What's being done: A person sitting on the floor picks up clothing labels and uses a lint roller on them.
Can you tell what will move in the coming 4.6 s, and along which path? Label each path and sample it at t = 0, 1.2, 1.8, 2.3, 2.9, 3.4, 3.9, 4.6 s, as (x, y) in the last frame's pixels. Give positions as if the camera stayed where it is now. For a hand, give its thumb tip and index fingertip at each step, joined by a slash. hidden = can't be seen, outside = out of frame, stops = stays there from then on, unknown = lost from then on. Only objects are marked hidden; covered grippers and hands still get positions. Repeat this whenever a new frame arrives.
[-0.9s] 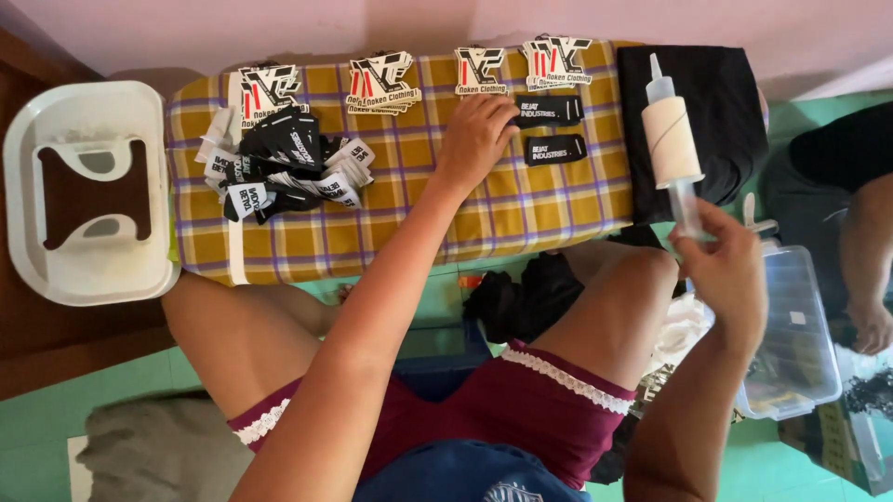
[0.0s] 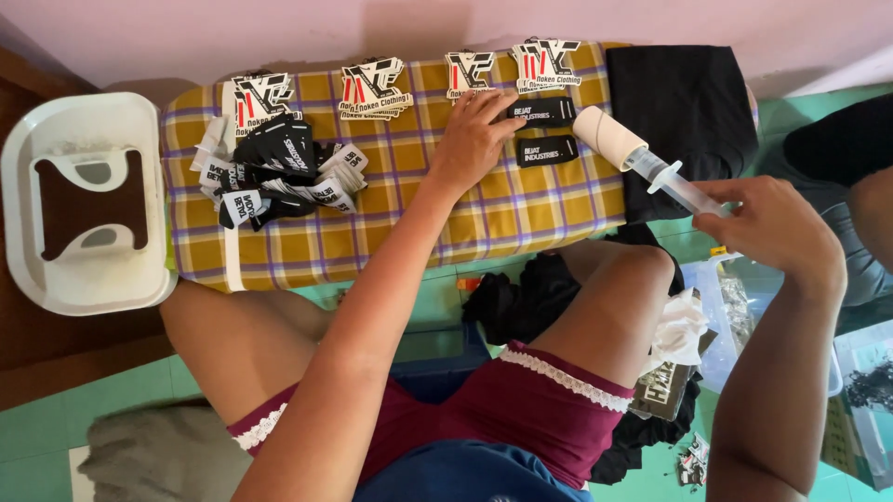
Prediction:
lint roller with cream roll and clear handle: (617, 142) (561, 133) (558, 130) (607, 94) (509, 124) (516, 124) (526, 116) (517, 122)
black clothing label with pale reverse: (289, 145) (289, 145) (289, 145) (289, 145) (289, 145) (289, 145) (289, 142) (459, 211)
left hand: (508, 130)/(525, 120) (505, 133)/(524, 122) (506, 134)/(522, 125) (498, 119)/(515, 109) (267, 201)/(280, 185) (280, 167)/(285, 153) (278, 167)/(291, 166) (434, 220)/(439, 219)
right hand: (703, 220)/(682, 193) (578, 224)/(573, 205) (572, 222)/(567, 202) (585, 209)/(591, 190) (518, 196)/(526, 173) (522, 192)/(527, 175) (526, 185)/(531, 170) (521, 193)/(527, 176)

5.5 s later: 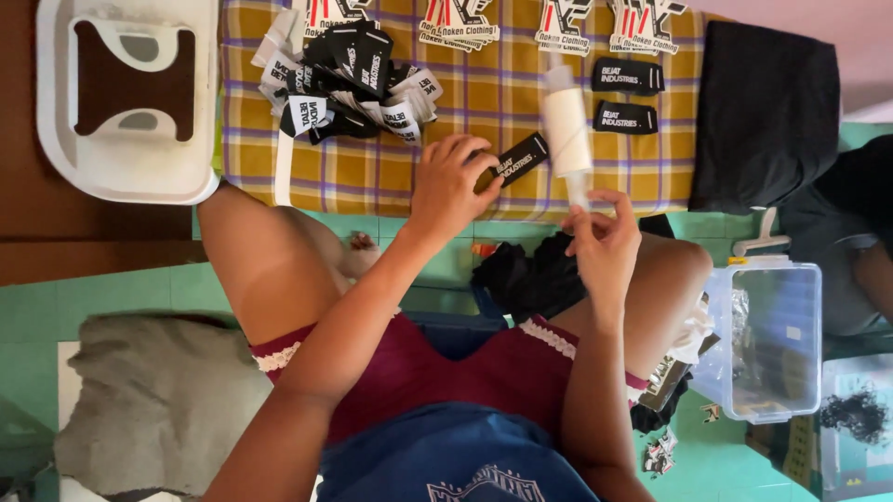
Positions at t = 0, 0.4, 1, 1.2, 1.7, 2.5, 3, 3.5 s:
lint roller with cream roll and clear handle: (567, 134) (547, 148) (565, 144) (601, 140) (609, 140) (525, 149) (520, 155) (578, 138)
black clothing label with pale reverse: (515, 162) (511, 167) (515, 162) (519, 160) (524, 197) (487, 166) (483, 166) (499, 165)
left hand: (499, 176)/(494, 166) (499, 176)/(493, 169) (497, 176)/(492, 166) (503, 186)/(507, 175) (519, 191)/(532, 180) (486, 179)/(483, 182) (485, 180)/(483, 180) (491, 172)/(499, 166)
right hand: (578, 206)/(586, 195) (574, 222)/(579, 211) (584, 214)/(592, 205) (598, 214)/(608, 204) (601, 210)/(612, 201) (543, 222)/(550, 209) (545, 230)/(550, 223) (584, 218)/(589, 215)

